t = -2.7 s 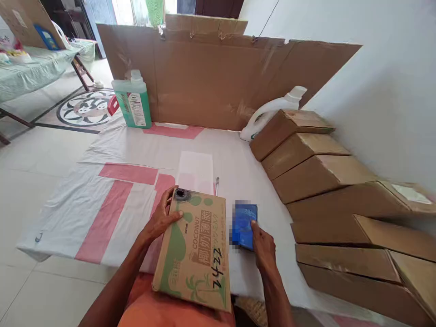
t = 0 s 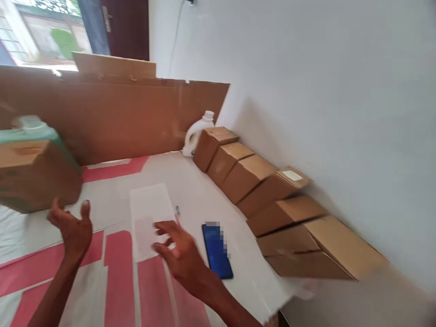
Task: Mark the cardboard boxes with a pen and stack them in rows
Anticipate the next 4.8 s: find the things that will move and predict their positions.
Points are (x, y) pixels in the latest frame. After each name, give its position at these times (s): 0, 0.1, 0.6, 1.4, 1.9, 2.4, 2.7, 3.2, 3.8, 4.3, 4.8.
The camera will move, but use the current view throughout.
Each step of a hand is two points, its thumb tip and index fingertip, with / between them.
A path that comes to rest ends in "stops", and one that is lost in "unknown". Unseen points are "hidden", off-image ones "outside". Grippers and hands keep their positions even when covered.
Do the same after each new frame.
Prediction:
taped cardboard box with torn corner: (320, 252) (320, 252) (336, 252) (151, 269) (160, 264) (139, 272) (143, 277) (145, 317) outside outside outside
left hand: (95, 196)/(63, 192) (144, 212)/(122, 197) (339, 278)/(287, 240) outside/(112, 283) (107, 323)/(120, 274) outside/(117, 291) outside/(110, 304) outside/(97, 303) outside/(118, 324) outside/(140, 290) (150, 318)/(158, 307)
right hand: (153, 243)/(150, 228) (271, 257)/(264, 236) (402, 281)/(340, 252) (186, 297)/(177, 268) (181, 284)/(178, 286) (172, 291)/(166, 267) (179, 275)/(171, 252) (179, 300)/(162, 313) outside outside (165, 309)/(172, 323)

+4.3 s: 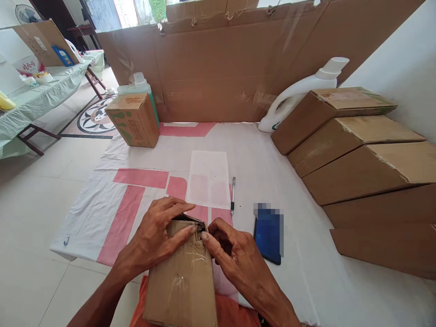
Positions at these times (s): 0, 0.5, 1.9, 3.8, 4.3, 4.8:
taped cardboard box with torn corner: (181, 272) (182, 277) (186, 280) (135, 152) (131, 147) (126, 140)
flat cardboard box with dark ring and small print: (388, 251) (388, 251) (388, 251) (388, 251) (388, 251) (429, 244)
clear and black pen: (233, 195) (233, 195) (272, 224) (231, 215) stops
left hand: (191, 227)/(195, 208) (198, 227)/(205, 225) (210, 277)/(202, 226) (128, 162)/(114, 166) unknown
right hand: (201, 233)/(210, 246) (210, 228)/(213, 240) (228, 227)/(228, 237) (150, 143)/(147, 152) (330, 225)/(313, 219) outside

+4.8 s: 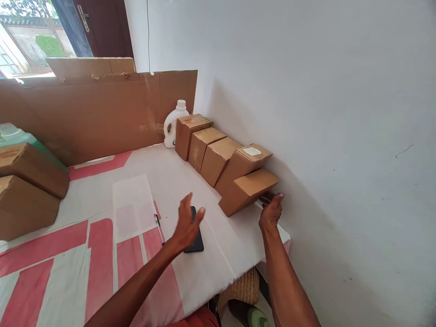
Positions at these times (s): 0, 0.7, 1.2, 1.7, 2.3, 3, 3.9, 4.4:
flat cardboard box with dark ring and small print: (249, 191) (154, 206) (94, 253) (92, 252) (48, 294) (115, 302) (117, 300) (110, 305)
left hand: (203, 208)/(195, 193) (120, 213)/(130, 200) (57, 276)/(84, 253) (70, 278)/(81, 257) (44, 309)/(25, 281) (108, 274)/(102, 259) (111, 274)/(106, 255) (116, 291)/(102, 258)
right hand: (282, 193)/(260, 191) (182, 224)/(181, 211) (135, 249)/(133, 238) (131, 253)/(132, 243) (120, 251)/(122, 249) (125, 249)/(133, 235) (157, 240)/(161, 242) (137, 237)/(140, 236)

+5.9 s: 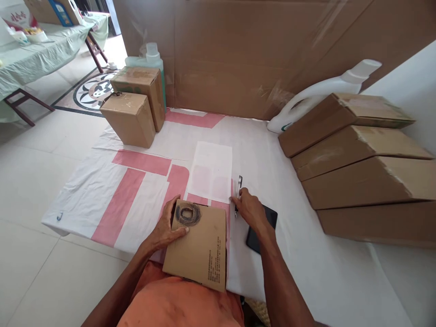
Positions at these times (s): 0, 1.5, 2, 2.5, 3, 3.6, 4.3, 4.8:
flat cardboard box with dark ring and small print: (197, 243) (193, 196) (190, 196) (192, 244) (201, 240) (220, 221) (194, 220) (181, 212)
smartphone: (264, 229) (264, 229) (260, 225) (264, 231) (265, 242) (194, 223) (242, 221) (269, 240)
left hand: (189, 227)/(179, 195) (165, 216)/(161, 194) (150, 196)/(153, 181) (154, 228)/(164, 224) (174, 241)/(179, 223) (182, 243)/(181, 222) (174, 235)/(170, 218) (159, 222)/(157, 208)

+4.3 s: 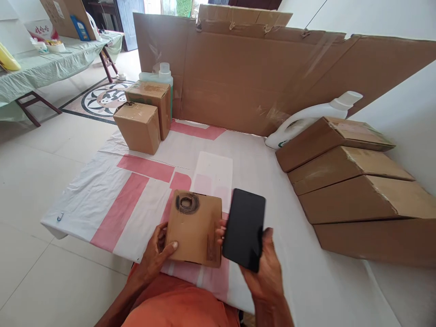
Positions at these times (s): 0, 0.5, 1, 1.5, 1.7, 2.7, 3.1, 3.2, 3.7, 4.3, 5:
flat cardboard box with dark ring and small print: (195, 228) (182, 219) (178, 217) (138, 179) (127, 158) (130, 139) stops
tall cardboard box with white label: (376, 243) (376, 243) (376, 243) (376, 243) (376, 243) (376, 243) outside outside (221, 182) (203, 186) (190, 197)
smartphone: (244, 229) (268, 253) (266, 250) (271, 250) stops
left hand: (176, 240)/(172, 224) (163, 226)/(159, 214) (163, 230)/(156, 211) (120, 188)/(118, 184) (109, 163)/(110, 166) (204, 195)/(201, 192) (342, 231)/(320, 211) (364, 240)/(331, 211) (226, 221)/(215, 193) (184, 198)/(190, 188) (183, 211)/(176, 193)
right hand: (264, 223)/(230, 218) (278, 247)/(272, 253) (251, 249)/(261, 241) (154, 181)/(162, 165) (139, 156)/(145, 152) outside outside/(385, 243) (431, 274)/(379, 244) (257, 222)/(256, 204) (216, 214)/(212, 210) (213, 240)/(209, 233)

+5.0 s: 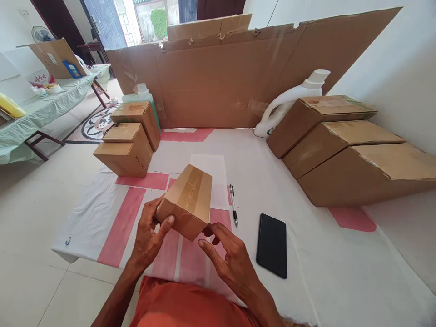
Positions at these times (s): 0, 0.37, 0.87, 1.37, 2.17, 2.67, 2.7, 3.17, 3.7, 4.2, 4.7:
tall cardboard box with white label: (186, 202) (184, 214) (204, 245) (205, 241) (206, 254) stops
clear and black pen: (233, 205) (233, 205) (233, 205) (233, 205) (233, 205) (233, 201) (238, 199) (244, 204) (249, 201) (245, 189) (236, 210)
left hand: (171, 215)/(166, 199) (162, 190)/(156, 210) (178, 175)/(174, 199) (201, 184)/(207, 187) (203, 194)/(209, 193) (208, 214)/(202, 188) (208, 214)/(202, 189) (208, 216)/(203, 191) (208, 216)/(204, 192) (206, 214)/(202, 191) (206, 212)/(202, 191)
right hand: (202, 238)/(199, 233) (198, 239)/(207, 251) (202, 219)/(202, 185) unknown

